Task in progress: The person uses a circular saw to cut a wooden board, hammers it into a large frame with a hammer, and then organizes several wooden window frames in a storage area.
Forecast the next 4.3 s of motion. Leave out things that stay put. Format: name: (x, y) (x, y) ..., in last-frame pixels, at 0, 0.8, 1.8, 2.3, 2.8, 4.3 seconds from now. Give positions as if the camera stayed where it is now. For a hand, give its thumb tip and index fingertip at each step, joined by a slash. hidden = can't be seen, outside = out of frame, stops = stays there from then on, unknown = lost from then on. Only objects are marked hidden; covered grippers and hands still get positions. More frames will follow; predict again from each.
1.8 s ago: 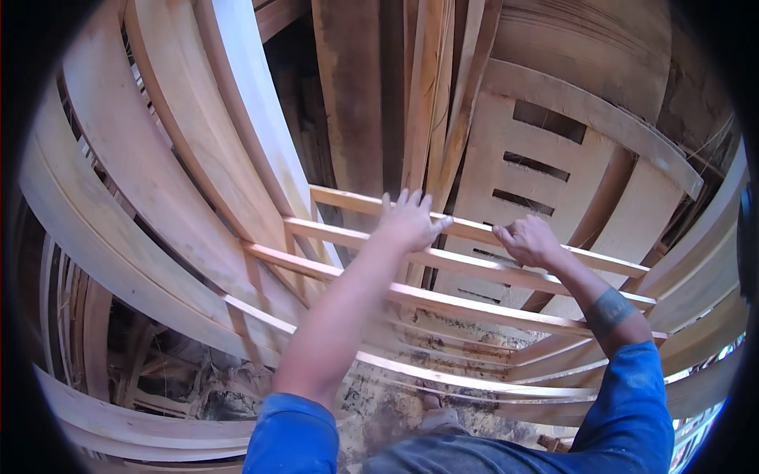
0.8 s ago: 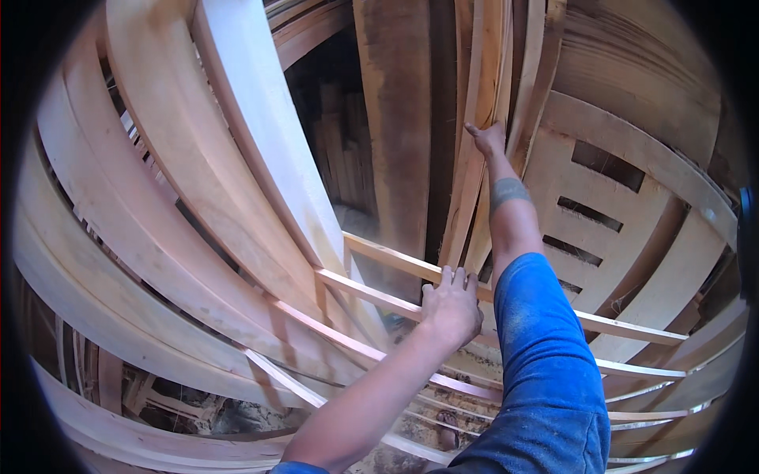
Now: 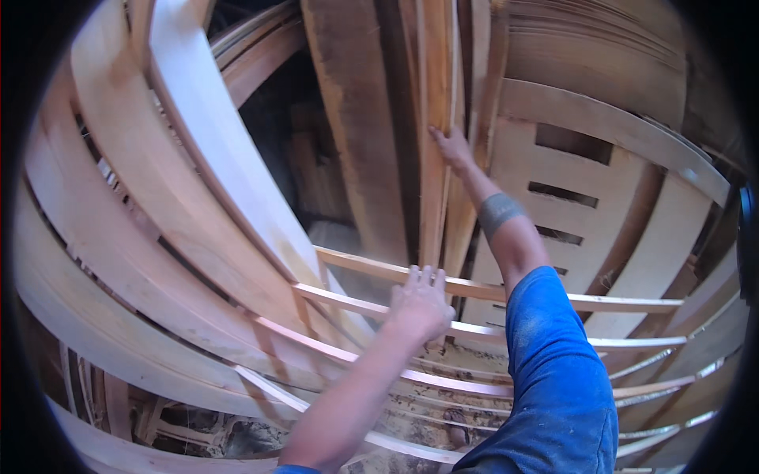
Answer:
stack of wooden window frames: (451, 358) (489, 368) (501, 357) (494, 355) (461, 359) (500, 365)
bundle of long wooden strips: (439, 118) (580, 235) (722, 185) (727, 168) stops
single wooden strip with dark patch: hidden hidden (464, 77) (464, 77) (462, 111) (650, 240)
left hand: (445, 304)/(435, 271) (426, 302)/(424, 264) (430, 305)/(429, 269) (440, 303)/(436, 267) (440, 304)/(440, 268) (420, 305)/(421, 270)
right hand: (428, 129)/(440, 128) (621, 70)/(617, 74) (698, 225)/(705, 232) (642, 157)/(648, 148) (445, 129)/(468, 122) (655, 73)/(655, 83)

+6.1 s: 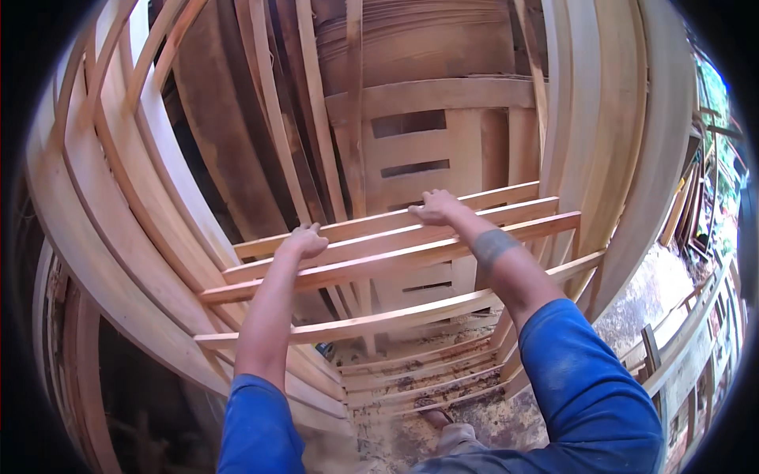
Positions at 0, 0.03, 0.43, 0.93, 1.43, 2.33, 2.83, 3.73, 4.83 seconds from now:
stack of wooden window frames: (391, 255) (391, 259) (394, 257) (406, 254) (430, 251) (465, 258) (485, 232) (464, 222) (460, 224)
bundle of long wooden strips: (559, 166) (559, 166) (559, 166) (559, 166) (559, 166) (559, 166) (559, 166) (565, 125) (531, 126)
single wooden strip with dark patch: (534, 65) (534, 65) (534, 65) (534, 65) (534, 65) (534, 65) (534, 65) (534, 65) (571, 119)
left hand: (323, 241)/(317, 225) (322, 241)/(315, 226) (342, 296)/(324, 264) (346, 306)/(334, 268) (330, 297)/(326, 263) (498, 243)/(492, 217) (515, 248)/(507, 240) (506, 254)/(501, 250) (505, 257)/(499, 252)
right hand: (411, 211)/(428, 202) (411, 210)/(427, 202) (416, 205)/(428, 196) (426, 214)/(430, 199) (453, 368)/(456, 349) (575, 373)/(573, 369) (576, 212)/(594, 205) (574, 158)/(588, 167) (551, 171)/(554, 166)

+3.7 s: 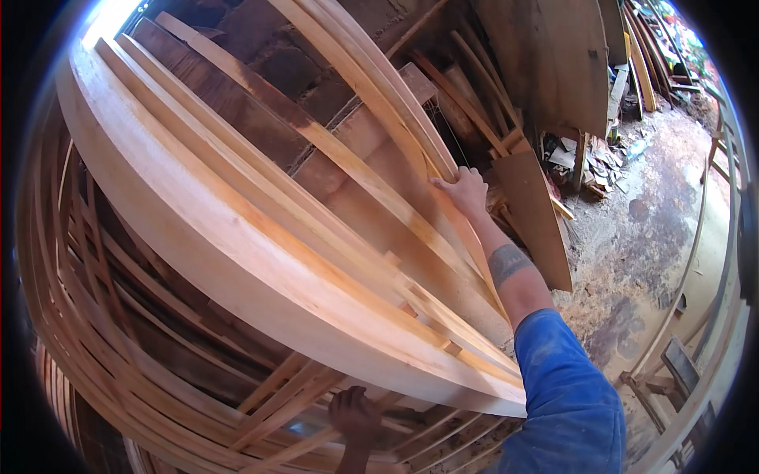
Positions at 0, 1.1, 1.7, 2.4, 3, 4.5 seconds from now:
stack of wooden window frames: (296, 403) (307, 395) (325, 379) (369, 327) stops
bundle of long wooden strips: (415, 136) (373, 183) (585, 228) hidden hidden hidden
single wooden strip with dark patch: (332, 148) (350, 193) (578, 355) hidden hidden hidden
left hand: (364, 397)/(363, 391) (371, 396)/(367, 390) (369, 381)/(365, 385) (457, 446)/(452, 433) outside unknown
right hand: (434, 186)/(467, 169) (400, 243)/(414, 219) (563, 290)/(596, 249) unknown

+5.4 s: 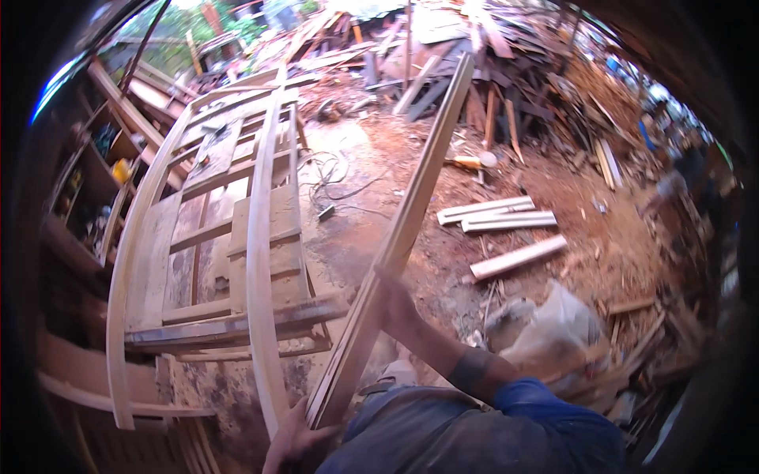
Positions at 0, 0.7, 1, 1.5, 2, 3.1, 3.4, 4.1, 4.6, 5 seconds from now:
bundle of long wooden strips: (389, 261) (358, 139) (354, 98) (312, 78) (271, 76) (251, 90) (246, 81) (216, 98) (203, 104) (197, 102)
single wooden strip with dark patch: hidden hidden hidden hidden (266, 70) (248, 90) (247, 81) (210, 101) hidden hidden
left hand: (337, 429)/(319, 402) (377, 221)/(359, 226) (377, 154)/(359, 164) (334, 95)/(324, 105) (294, 80)/(289, 84) (311, 73)/(307, 73) (309, 72)/(308, 71) (239, 89)/(238, 89) (239, 89)/(242, 89) (228, 87)/(224, 83)
right hand: (377, 267)/(360, 279) (350, 140)/(342, 153) (349, 97)/(346, 104) (311, 77)/(308, 85) (361, 74)/(364, 74) (266, 71)/(263, 72) (234, 79)/(225, 81) (227, 85)/(222, 89) (160, 125)/(158, 131) (167, 121)/(168, 125)

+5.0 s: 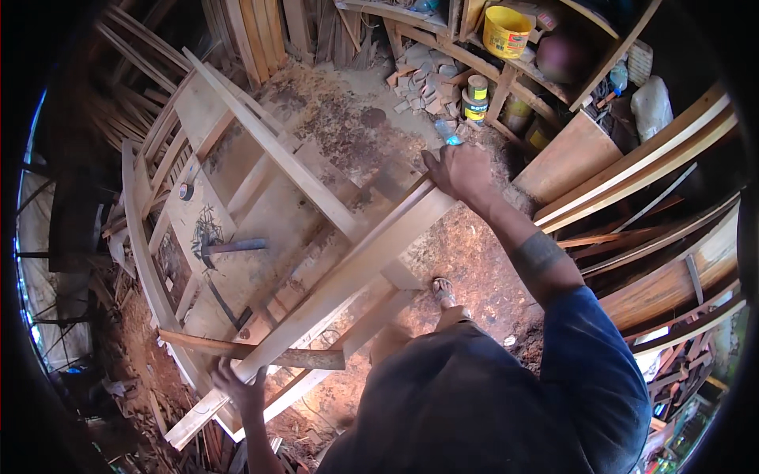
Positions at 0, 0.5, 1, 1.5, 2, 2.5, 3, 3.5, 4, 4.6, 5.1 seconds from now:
bundle of long wooden strips: (332, 290) (329, 283) (325, 279) (326, 282) (334, 274) (335, 270) (334, 273) (339, 275) (340, 275) (336, 276) (337, 282)
left hand: (261, 368)/(225, 356) (389, 247)/(372, 231) (418, 227)/(393, 202) (403, 223)/(383, 207) (408, 220)/(393, 204) (418, 211)/(398, 197) (417, 213)/(392, 196) (417, 212)/(392, 196) (419, 211)/(392, 194) (417, 214)/(389, 194) (422, 216)/(394, 198)
right hand: (425, 153)/(449, 162) (440, 127)/(436, 140) (425, 121)/(414, 144) (446, 101)/(414, 122) (424, 112)/(385, 137) (410, 126)/(393, 139) (395, 134)/(386, 157) (457, 100)/(418, 113) (434, 112)/(401, 127) (451, 101)/(422, 111) (427, 127)/(392, 136)

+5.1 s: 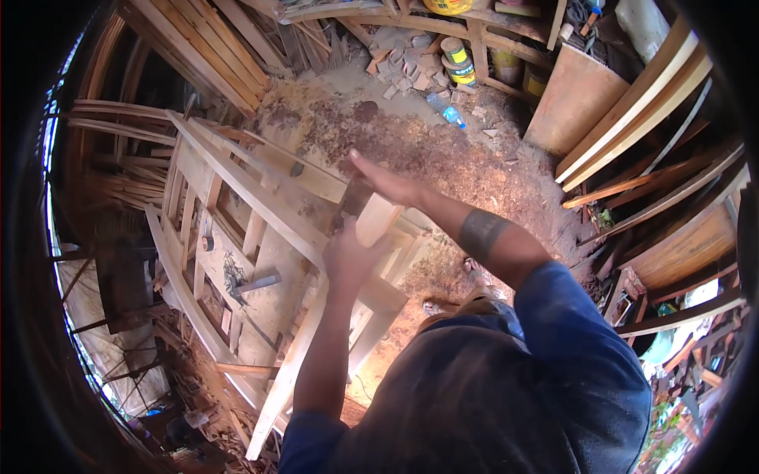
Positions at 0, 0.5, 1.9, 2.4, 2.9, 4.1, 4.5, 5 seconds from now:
bundle of long wooden strips: (314, 320) (317, 320) (307, 337) (305, 359) (310, 374) (304, 380) (316, 362) (314, 366)
left hand: (387, 237)/(359, 223) (390, 240)/(360, 226) (391, 235)/(371, 224) (274, 352)/(262, 344) (293, 404)/(285, 399) (347, 351)/(319, 320) (360, 328)/(341, 313) (363, 328)/(346, 315)
right hand: (358, 149)/(341, 161) (380, 117)/(358, 134) (397, 186)/(376, 178) (432, 143)/(423, 134) (442, 111)/(459, 123) (363, 273)/(375, 263) (347, 212)/(345, 208) (359, 276)/(380, 281)

